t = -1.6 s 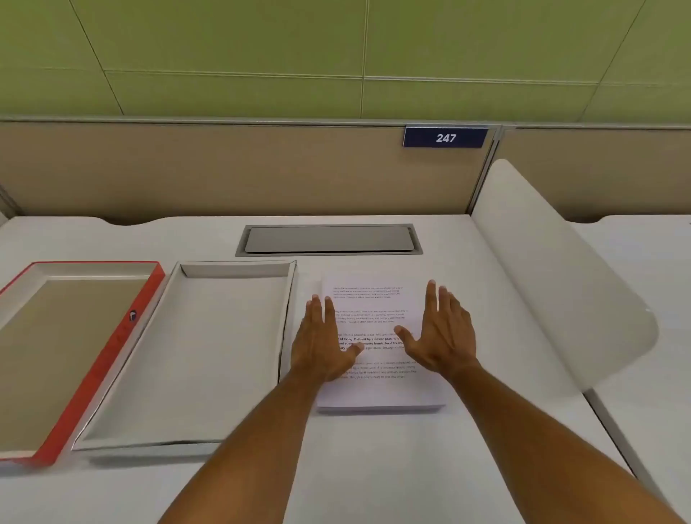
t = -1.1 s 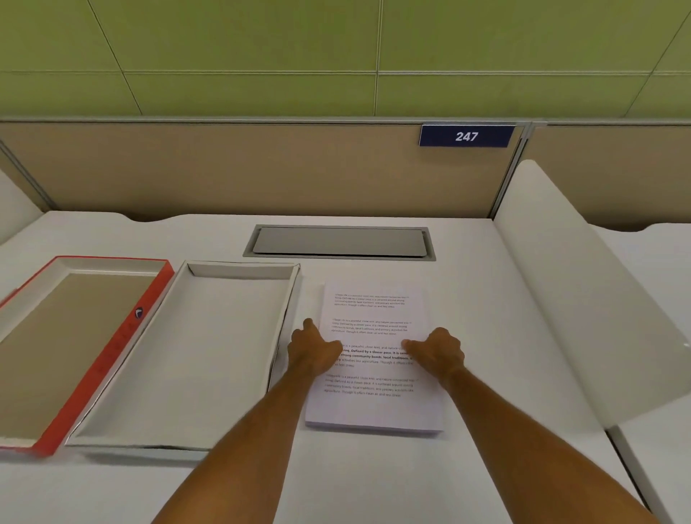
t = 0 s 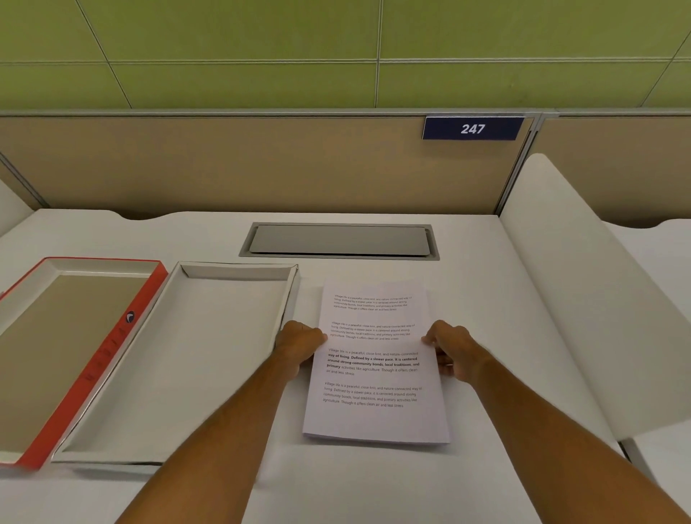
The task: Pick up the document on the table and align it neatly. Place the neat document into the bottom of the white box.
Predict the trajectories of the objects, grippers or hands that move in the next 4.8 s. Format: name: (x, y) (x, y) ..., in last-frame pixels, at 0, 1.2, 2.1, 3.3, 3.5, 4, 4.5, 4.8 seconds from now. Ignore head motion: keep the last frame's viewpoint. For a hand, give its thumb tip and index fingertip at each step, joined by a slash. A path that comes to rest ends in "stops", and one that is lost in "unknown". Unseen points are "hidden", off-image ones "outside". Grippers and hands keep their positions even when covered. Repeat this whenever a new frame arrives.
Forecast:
stack of printed white paper: (376, 357) (387, 300) (387, 300) (386, 297) (380, 299) (327, 336) (217, 347) (201, 352)
left hand: (323, 338)/(320, 343) (332, 274)/(326, 263) (309, 210)/(333, 234) (319, 294)/(313, 284) (307, 295)/(306, 283) (255, 316)/(253, 315) (158, 326)/(149, 322) (155, 330)/(148, 324)
right hand: (428, 341)/(423, 343) (449, 264)/(438, 261) (458, 216)/(433, 229) (444, 302)/(441, 297) (443, 297)/(438, 293) (388, 310)/(385, 322) (277, 327)/(276, 330) (254, 332)/(260, 334)

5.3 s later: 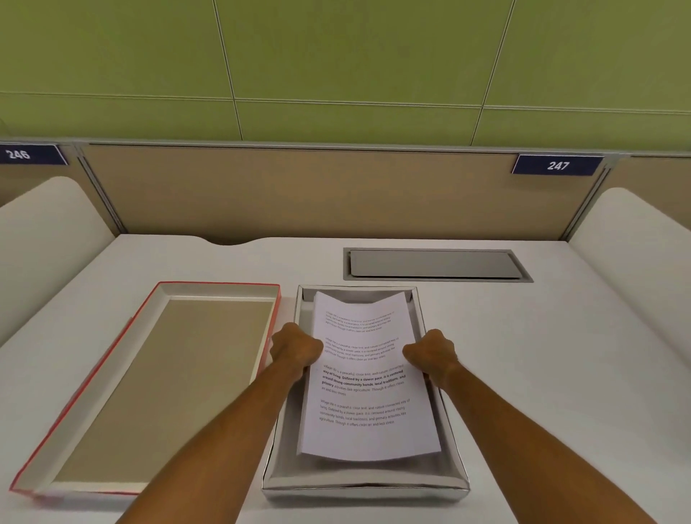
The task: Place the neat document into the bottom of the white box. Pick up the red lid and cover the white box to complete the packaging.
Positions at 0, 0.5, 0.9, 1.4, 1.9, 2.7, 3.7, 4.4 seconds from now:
stack of printed white paper: (365, 373) (364, 373) (364, 376) (363, 380) (363, 381) (349, 394) stops
red box lid: (167, 378) (167, 378) (167, 378) (167, 378) (167, 378) (167, 378) (171, 376) (214, 319)
left hand: (318, 345)/(310, 346) (325, 348)/(318, 347) (333, 356)/(318, 348) (331, 459)/(321, 369) (326, 451)/(314, 371) (328, 393)/(283, 329) (239, 386)/(245, 379) (141, 267)/(151, 265)
right hand: (407, 348)/(413, 350) (396, 358)/(402, 358) (389, 363)/(398, 362) (399, 465)/(398, 376) (399, 454)/(400, 378) (324, 381)/(353, 319) (297, 384)/(329, 327) (295, 342)/(299, 332)

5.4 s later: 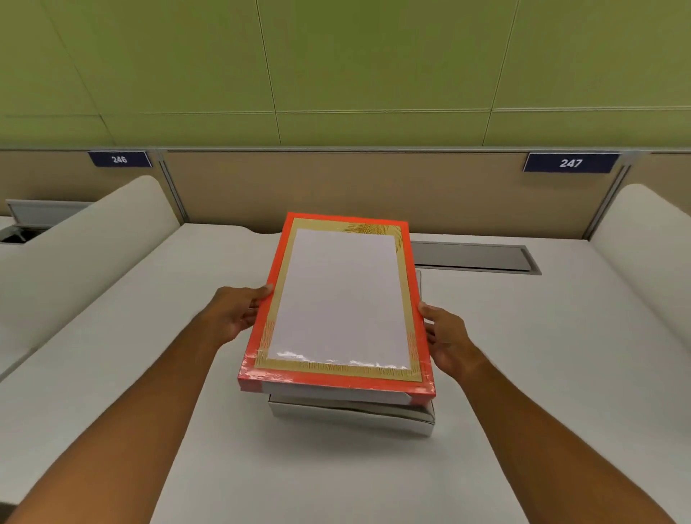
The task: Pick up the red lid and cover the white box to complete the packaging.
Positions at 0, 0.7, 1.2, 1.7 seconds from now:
red box lid: (341, 303) (357, 325) (357, 336) (358, 338)
left hand: (275, 287)/(274, 297) (298, 314)/(292, 323) (298, 326)/(293, 333) (300, 319)/(294, 323)
right hand: (421, 305)/(411, 310) (429, 328)/(422, 337) (427, 333)/(421, 341) (423, 330)/(427, 339)

